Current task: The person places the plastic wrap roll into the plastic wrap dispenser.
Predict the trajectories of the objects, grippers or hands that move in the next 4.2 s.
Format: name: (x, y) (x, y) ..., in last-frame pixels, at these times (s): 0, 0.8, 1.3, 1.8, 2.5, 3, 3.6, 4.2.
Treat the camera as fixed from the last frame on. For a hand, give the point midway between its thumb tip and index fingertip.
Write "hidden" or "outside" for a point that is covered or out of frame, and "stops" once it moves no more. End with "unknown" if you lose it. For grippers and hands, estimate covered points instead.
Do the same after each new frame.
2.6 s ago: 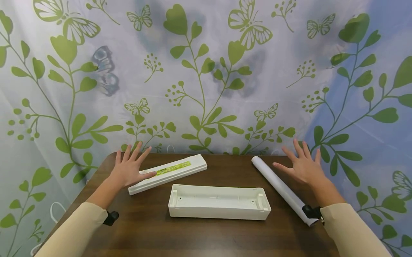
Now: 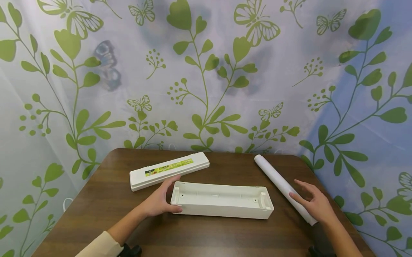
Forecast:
right hand: (297, 187) (294, 195) (296, 196) (296, 197) (294, 197) (293, 198) (292, 198) (290, 193)

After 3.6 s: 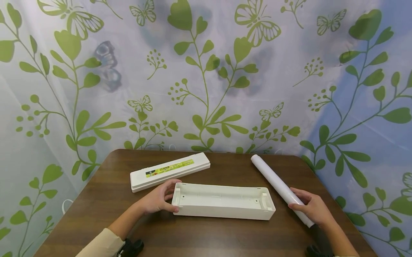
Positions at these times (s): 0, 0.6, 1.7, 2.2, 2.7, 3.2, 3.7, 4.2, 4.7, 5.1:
white plastic wrap roll: (281, 188) (279, 182) (267, 178) (257, 180) (246, 181) (238, 181) (233, 182) (228, 186) (229, 191) (229, 196)
right hand: (293, 198) (291, 193) (284, 190) (274, 191) (265, 191) (258, 190) (254, 190) (252, 192) (254, 196) (254, 199)

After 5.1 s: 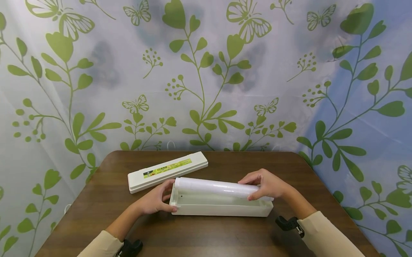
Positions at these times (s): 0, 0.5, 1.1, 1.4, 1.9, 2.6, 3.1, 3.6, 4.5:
left hand: (181, 196) (179, 191) stops
right hand: (247, 192) (241, 191) (237, 188) (236, 189) (237, 189) (237, 190) (237, 190) (238, 191) (242, 191)

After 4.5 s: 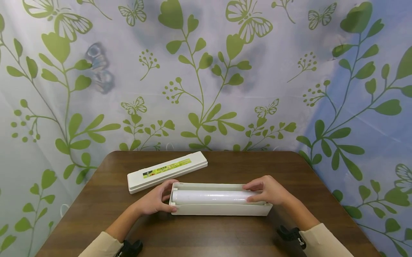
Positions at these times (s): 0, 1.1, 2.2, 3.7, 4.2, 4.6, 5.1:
left hand: (181, 197) (181, 195) (180, 194) (158, 196) (147, 193) (140, 191) (141, 191)
right hand: (248, 195) (267, 185) (269, 189) (270, 198) stops

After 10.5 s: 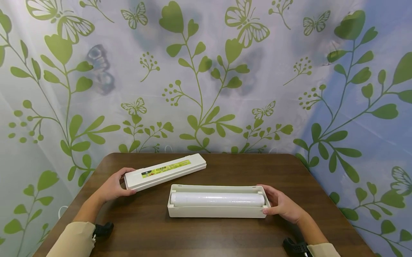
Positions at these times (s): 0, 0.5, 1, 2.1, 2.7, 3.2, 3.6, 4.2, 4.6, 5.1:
white dispenser lid with green label: (167, 170) (167, 170) (168, 170) (170, 170) (175, 170) (177, 167) (179, 164) (183, 161) (188, 162) (192, 164)
left hand: (137, 182) (138, 181) (140, 181) (142, 181) (145, 183) (147, 178) (149, 175) (152, 171) (156, 172) (159, 174)
right hand: (263, 200) (263, 200) (263, 199) (264, 201) (267, 201) (264, 194) (260, 183) (248, 170) (245, 164) (242, 159)

